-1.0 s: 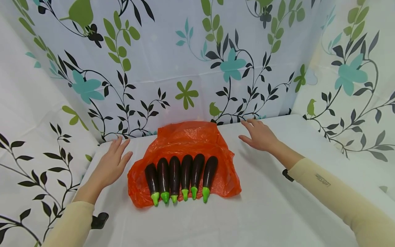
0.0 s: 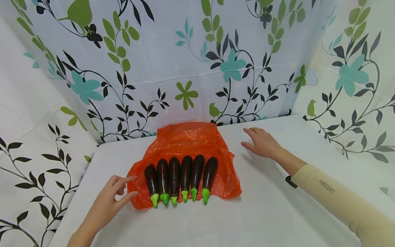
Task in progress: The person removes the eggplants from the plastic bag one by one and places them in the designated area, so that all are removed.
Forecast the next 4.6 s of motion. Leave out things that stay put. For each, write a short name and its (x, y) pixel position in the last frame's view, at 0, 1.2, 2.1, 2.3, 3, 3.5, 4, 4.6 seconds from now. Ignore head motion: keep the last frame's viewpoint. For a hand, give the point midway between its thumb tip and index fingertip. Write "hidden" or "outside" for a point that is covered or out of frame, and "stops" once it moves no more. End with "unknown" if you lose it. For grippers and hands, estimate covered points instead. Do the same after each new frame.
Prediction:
right hand: (240, 136) (239, 138) (232, 139) (219, 154) (200, 180) (202, 175) stops

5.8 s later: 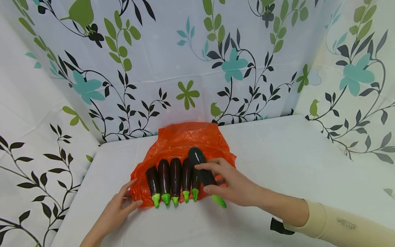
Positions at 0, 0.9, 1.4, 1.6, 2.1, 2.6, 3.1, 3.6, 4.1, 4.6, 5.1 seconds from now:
dark purple eggplant with green stem: (204, 174) (244, 127) (242, 137) (241, 140) stops
right hand: (197, 177) (236, 125) (234, 135) (233, 138) (234, 140) (234, 141) (236, 135) (231, 130) (217, 140) (202, 166) (196, 175)

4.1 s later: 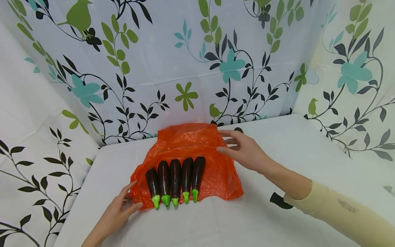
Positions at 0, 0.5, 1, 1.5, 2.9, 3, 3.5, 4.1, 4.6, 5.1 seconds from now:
dark purple eggplant with green stem: (197, 177) (197, 177) (197, 177) (197, 177) (201, 176) (202, 176) (196, 180) (194, 172) (236, 115) (254, 129)
right hand: (215, 141) (201, 167) (195, 176) (193, 175) (192, 176) (193, 175) (190, 185) (190, 181) (232, 119) (247, 129)

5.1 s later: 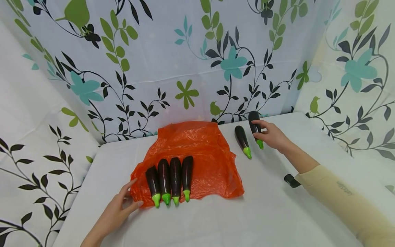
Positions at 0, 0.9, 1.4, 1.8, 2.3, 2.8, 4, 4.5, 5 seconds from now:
dark purple eggplant with green stem: (256, 128) (252, 140) stops
right hand: (249, 128) (246, 138) (247, 136) (248, 130) (228, 124) (199, 157) (185, 175) (182, 175) (180, 176)

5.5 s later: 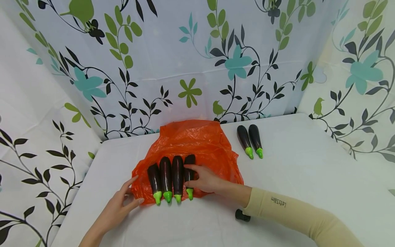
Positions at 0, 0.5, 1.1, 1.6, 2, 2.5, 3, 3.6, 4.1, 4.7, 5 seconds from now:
dark purple eggplant with green stem: (189, 176) (195, 174) (195, 180) (190, 170) (220, 129) (255, 121) (269, 132) (266, 139) stops
right hand: (181, 174) (186, 172) (186, 182) (186, 178) (215, 135) (248, 118) (263, 128) (260, 135) (259, 135) (259, 128) (250, 124)

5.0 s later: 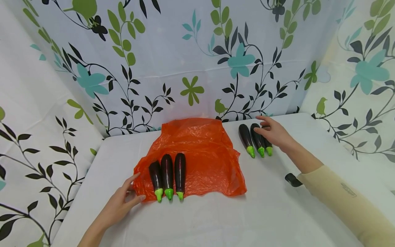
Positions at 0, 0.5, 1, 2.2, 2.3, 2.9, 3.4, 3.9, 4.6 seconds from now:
right hand: (252, 123) (230, 124) (204, 149) (181, 172) (181, 173) (175, 174) (172, 178) (172, 178) (180, 178)

